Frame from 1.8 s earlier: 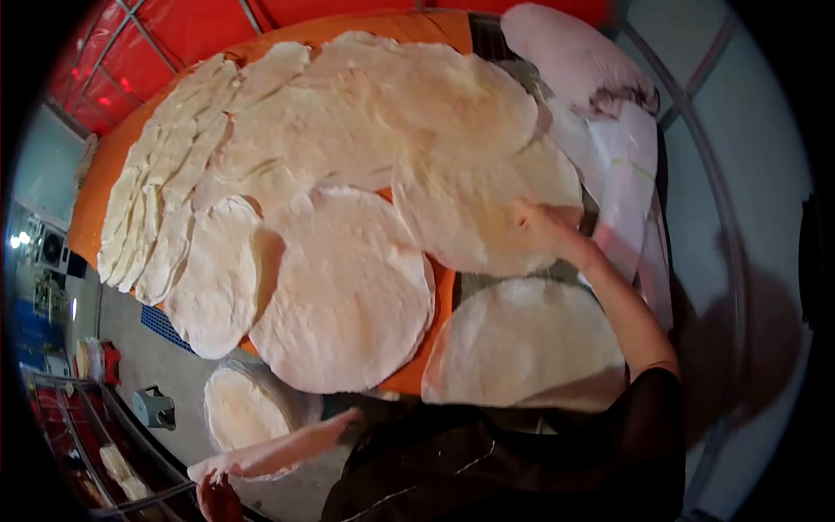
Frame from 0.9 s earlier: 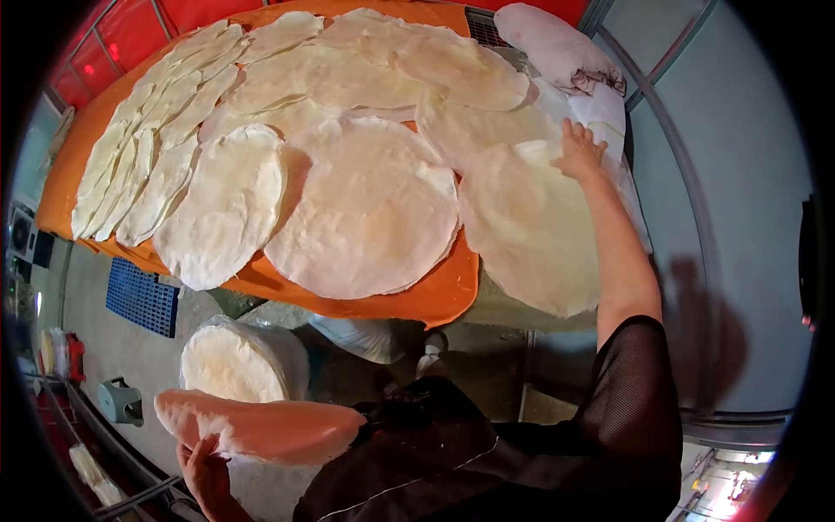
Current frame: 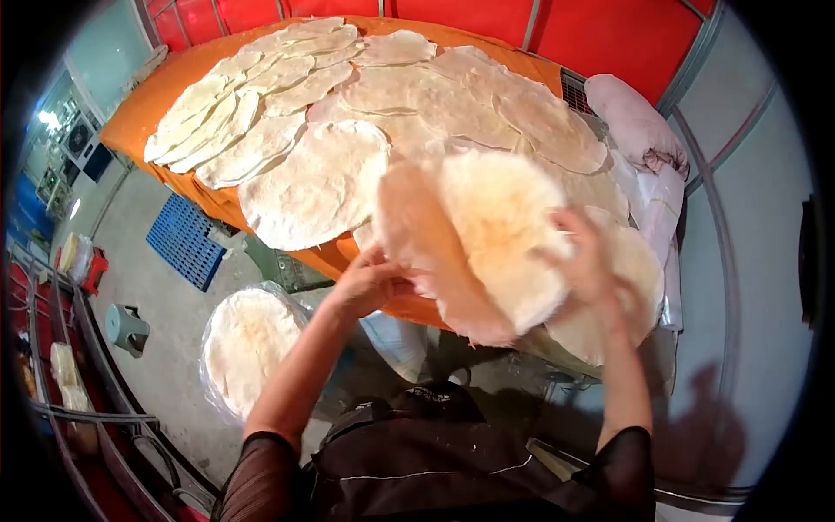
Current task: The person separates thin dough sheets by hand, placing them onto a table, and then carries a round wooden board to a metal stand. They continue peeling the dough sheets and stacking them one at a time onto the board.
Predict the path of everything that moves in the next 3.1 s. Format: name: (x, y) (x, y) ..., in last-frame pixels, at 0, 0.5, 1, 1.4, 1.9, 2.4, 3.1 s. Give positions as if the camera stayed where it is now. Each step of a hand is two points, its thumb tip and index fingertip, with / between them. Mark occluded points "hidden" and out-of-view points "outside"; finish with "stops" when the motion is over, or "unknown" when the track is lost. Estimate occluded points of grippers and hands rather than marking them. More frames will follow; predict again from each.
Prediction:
thin pale dough sheet: (496, 238) (489, 230) (497, 223) (496, 213) (495, 212) (496, 226) (515, 247)
thin pale dough sheet: (417, 241) (418, 217) (449, 212) (443, 203) (436, 209) (412, 209) (321, 76)
left hand: (406, 264)/(410, 237) (429, 261)/(423, 227) (456, 244)/(448, 213) (454, 242)/(446, 210) (456, 239)/(439, 206) (397, 215)/(402, 211) (351, 6)/outside
right hand: (537, 259)/(555, 214) (453, 286)/(453, 235) (476, 221)/(478, 207) (441, 207)/(454, 194) (462, 201)/(458, 197) (459, 201)/(455, 192) (589, 248)/(585, 241)

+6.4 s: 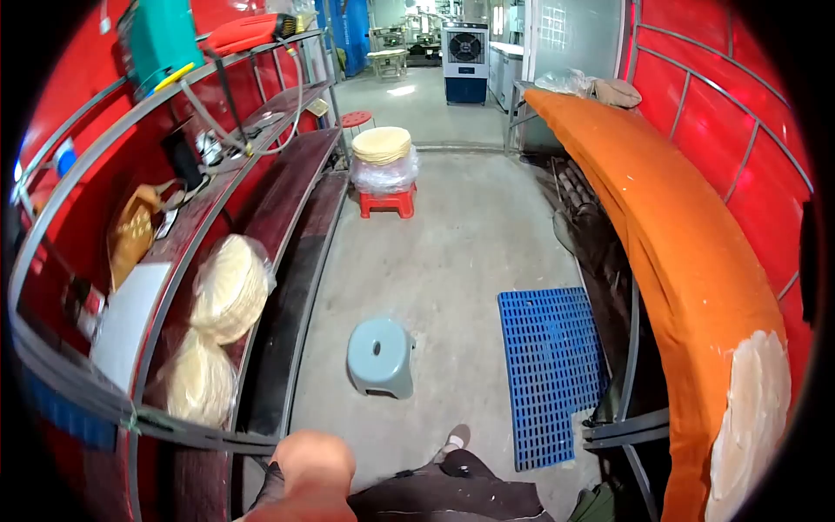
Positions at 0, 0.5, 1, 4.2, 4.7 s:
left hand: outside (445, 85)/(448, 58) (452, 66)/(449, 59) (332, 82)/(330, 84) (333, 85)/(333, 86)
right hand: (541, 517)/(544, 518) (547, 303)/(548, 303) (543, 263)/(547, 267) (369, 77)/(371, 77) (345, 79)/(347, 79)

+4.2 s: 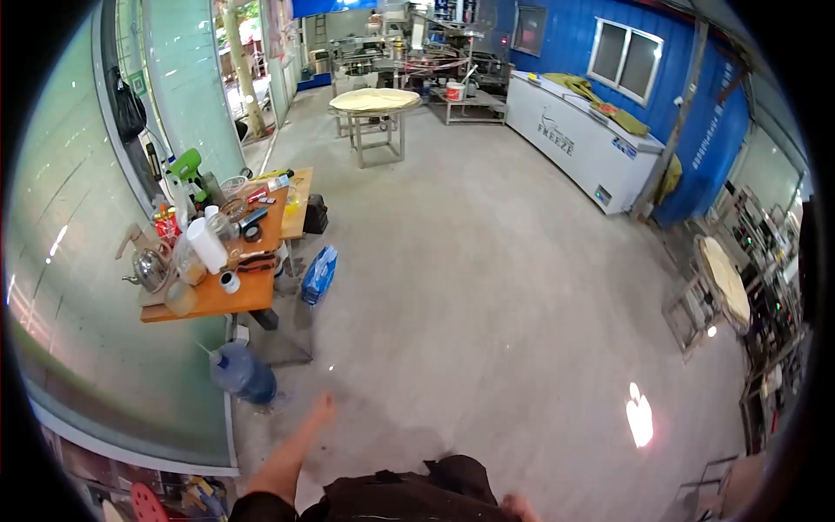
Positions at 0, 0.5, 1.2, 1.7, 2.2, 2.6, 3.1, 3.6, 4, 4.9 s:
round wooden board: (374, 103) (374, 103) (374, 103) (374, 103) (374, 103) (374, 103) (378, 99) (377, 91) (379, 87) (382, 86)
smooth round yellowish dough sheet: hidden hidden (396, 98) (396, 98) (396, 98) (398, 97) (385, 68) (376, 87) stops
left hand: (333, 408)/(330, 404) (388, 386)/(382, 393) (428, 155)/(424, 156) (415, 160)/(417, 161) (386, 103)/(387, 105) (392, 99)/(393, 100) (387, 103)/(388, 106) (385, 97)/(385, 99) (383, 97)/(383, 99) (387, 56)/(385, 55)
right hand: (500, 498)/(505, 499) (554, 333)/(558, 338) (525, 217)/(528, 222) (476, 130)/(475, 131) (425, 95)/(423, 94) (412, 92)/(408, 91) (391, 53)/(390, 54) (397, 87)/(394, 87) (418, 92)/(419, 98) (416, 89)/(412, 95)

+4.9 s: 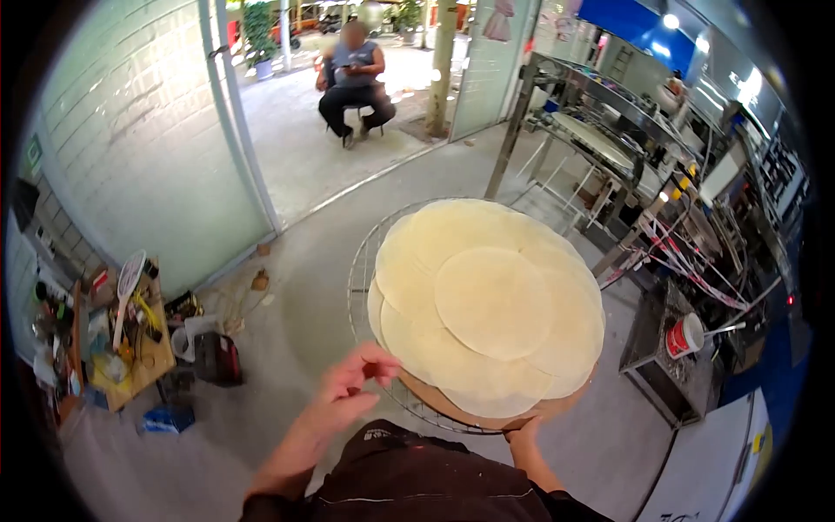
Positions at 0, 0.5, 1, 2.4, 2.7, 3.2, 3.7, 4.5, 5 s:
round wooden board: (489, 317) (486, 316) (490, 316) (512, 323) (522, 320) (507, 316) (424, 397) outside hidden
pile of overlapping dough sheets: (488, 307) (485, 307) (490, 306) (518, 311) (532, 311) (509, 306) (413, 401) outside hidden
smooth round yellowish dough sheet: (494, 303) (495, 302) (497, 302) (513, 304) (517, 307) (501, 315) (438, 395) outside hidden
left hand: (376, 404)/(389, 383) outside outside (399, 341)/(414, 348) (402, 340)/(410, 342) (391, 355)/(396, 353) (315, 484)/(323, 477) unknown
right hand: (542, 413)/(521, 410) (541, 419)/(519, 413) (540, 424)/(519, 418) (524, 424)/(511, 416) (611, 402)/(601, 398) (610, 369)/(609, 365) (585, 387)/(590, 376) (158, 481)/(159, 474) (81, 469)/(84, 471)

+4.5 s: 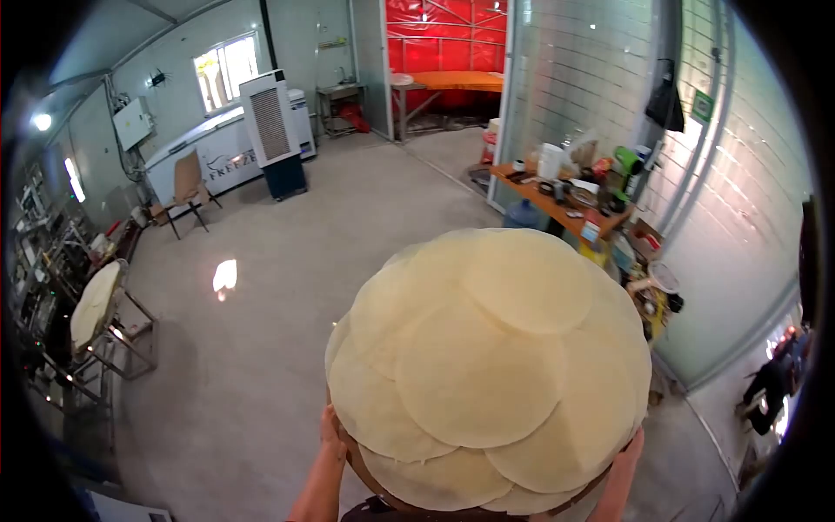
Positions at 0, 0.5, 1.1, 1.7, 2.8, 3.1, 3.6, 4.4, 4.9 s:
round wooden board: (485, 378) (385, 213) (392, 130) (424, 104) (464, 87) (469, 83) (479, 78) (475, 76) (470, 76)
pile of overlapping dough sheets: (487, 368) (378, 188) (388, 114) (421, 91) (461, 78) (466, 75) (476, 71) stops
smooth round yellowish dough sheet: (479, 372) (377, 211) (387, 130) (421, 103) (462, 87) (469, 82) (479, 76) hidden hidden
left hand: (331, 406)/(343, 401) (296, 245)/(301, 253) (338, 150)/(339, 155) (384, 111)/(384, 115) (439, 92)/(440, 94) (449, 86)/(450, 88) (458, 79)/(459, 80) (453, 76)/(454, 77) (465, 62)/(466, 64)
right hand: (641, 428)/(633, 418) (510, 224)/(503, 225) (464, 134)/(460, 135) (462, 109)/(462, 110) (482, 89)/(483, 91) (487, 84)/(488, 86) (500, 80)/(500, 81) (492, 78)/(492, 79) (474, 90)/(474, 91)

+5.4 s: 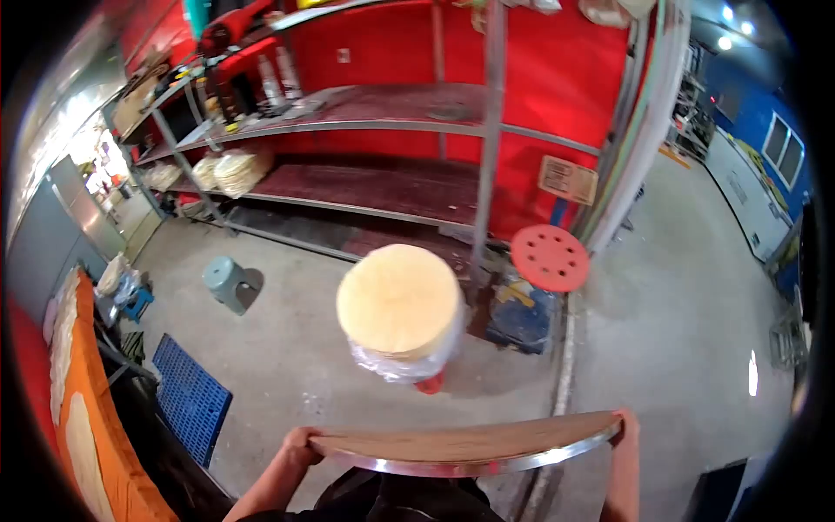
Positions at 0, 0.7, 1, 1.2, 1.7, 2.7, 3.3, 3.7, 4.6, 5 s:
round wooden board: (463, 444) (735, 354) (740, 310) (747, 277) (751, 222) (716, 139) (688, 105) (671, 98) (650, 107) (652, 106)
left hand: (315, 432)/(321, 433) (688, 291)/(678, 292) (694, 257)/(689, 259) (721, 225)/(718, 225) (722, 192)/(719, 195) (696, 124)/(693, 125) (677, 97)/(673, 96) (661, 93)/(659, 92) (654, 110)/(651, 111) (690, 145)/(691, 148)
right hand: (619, 414)/(617, 416) (767, 409)/(765, 409) (774, 356)/(772, 357) (783, 340)/(779, 343) (786, 254)/(783, 258) (743, 156)/(742, 159) (708, 122)/(707, 122) (688, 109)/(687, 109) (670, 116)/(668, 119) (669, 118)/(669, 120)

